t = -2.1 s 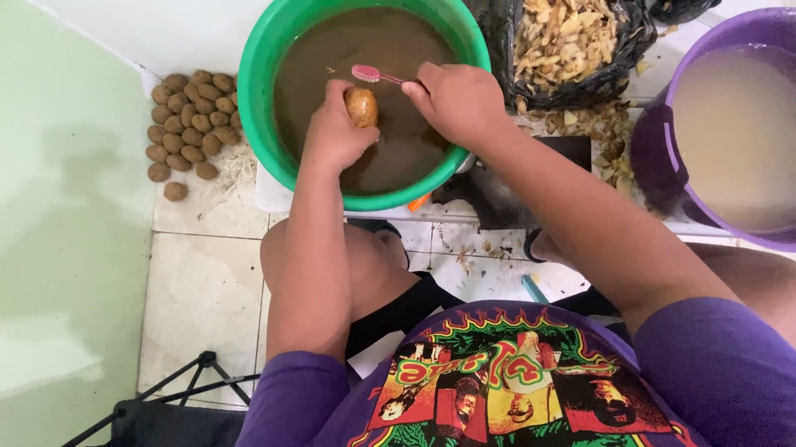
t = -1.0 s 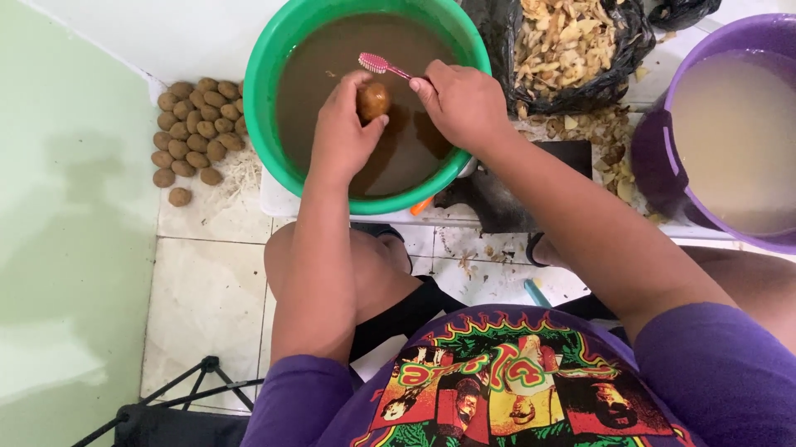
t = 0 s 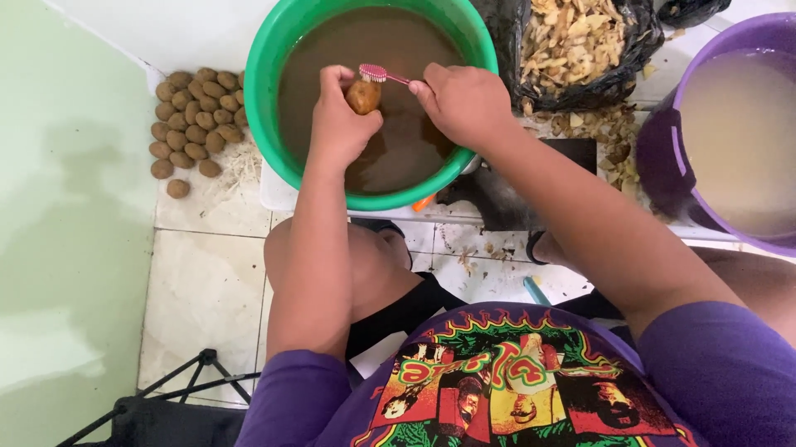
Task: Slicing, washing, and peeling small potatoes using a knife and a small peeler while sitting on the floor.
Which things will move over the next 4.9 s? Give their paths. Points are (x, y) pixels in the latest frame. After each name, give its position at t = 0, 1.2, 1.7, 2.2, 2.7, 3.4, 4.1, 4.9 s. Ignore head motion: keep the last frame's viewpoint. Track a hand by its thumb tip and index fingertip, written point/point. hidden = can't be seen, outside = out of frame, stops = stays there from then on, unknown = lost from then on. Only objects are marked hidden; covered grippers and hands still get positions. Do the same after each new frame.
pink toothbrush: (391, 77) (386, 103) (384, 110) (385, 109) (386, 94) (385, 107) (386, 89) (382, 103)
left hand: (371, 118)/(350, 77) (374, 134)/(352, 97) (382, 129)/(364, 91) (383, 130)/(368, 92) (381, 125)/(364, 95) (380, 123)/(357, 86) (378, 124)/(359, 83) (373, 116)/(361, 77)
right hand: (417, 83)/(441, 90) (411, 100)/(434, 100) (410, 107)/(433, 104) (412, 107)/(435, 104) (410, 95)/(435, 96) (412, 104)/(435, 103) (414, 90)/(441, 93) (406, 101)/(433, 99)

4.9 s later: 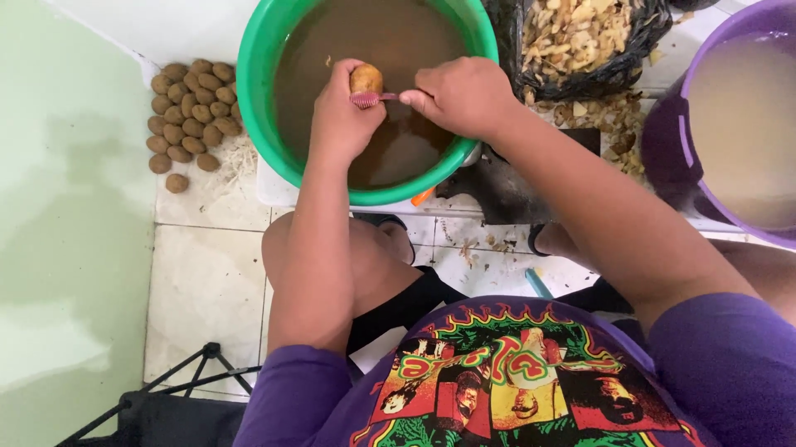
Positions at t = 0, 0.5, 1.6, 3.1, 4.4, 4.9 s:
pink toothbrush: (383, 97) (385, 96) (387, 102) (389, 88) (390, 69) (389, 102)
right hand: (408, 94)/(435, 92) (410, 93)/(438, 93) (408, 100)/(436, 94) (413, 89)/(443, 87) (415, 72)/(443, 77) (409, 100)/(439, 97)

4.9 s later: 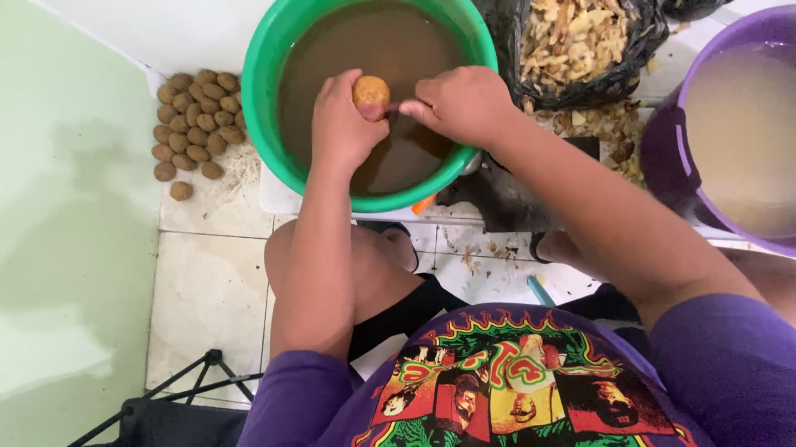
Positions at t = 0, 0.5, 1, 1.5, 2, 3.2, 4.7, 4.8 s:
pink toothbrush: (388, 108) (390, 82) (391, 98) (385, 79) (389, 91) (389, 83) (389, 112) (387, 79)
left hand: (378, 123)/(359, 76) (385, 141)/(363, 70) (385, 129)/(350, 90) (387, 124)/(357, 79) (383, 127)/(359, 79) (378, 130)/(350, 85) (385, 128)/(357, 81) (388, 130)/(359, 82)
right hand: (408, 107)/(437, 104) (414, 86)/(443, 91) (414, 96)/(444, 105) (411, 82)/(441, 99) (409, 95)/(443, 105) (415, 83)/(442, 90) (409, 107)/(446, 112) (409, 82)/(443, 97)

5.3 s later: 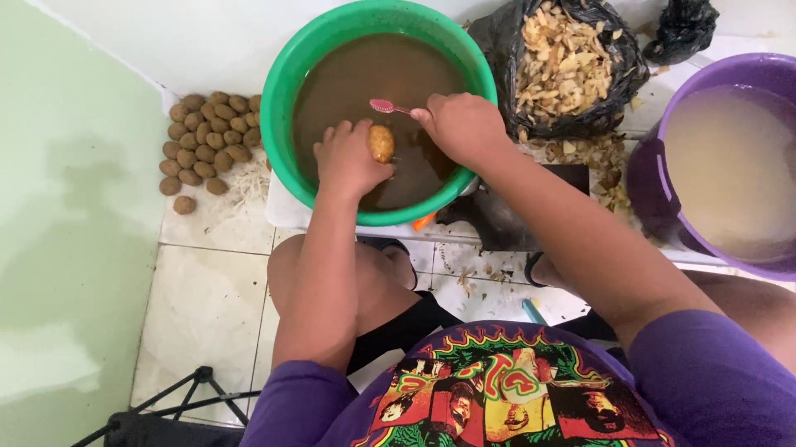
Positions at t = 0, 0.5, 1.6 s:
small brown potato: (381, 143) (380, 124) (371, 122)
left hand: (389, 171)/(369, 126) (391, 135)/(377, 117) (389, 141)/(364, 106)

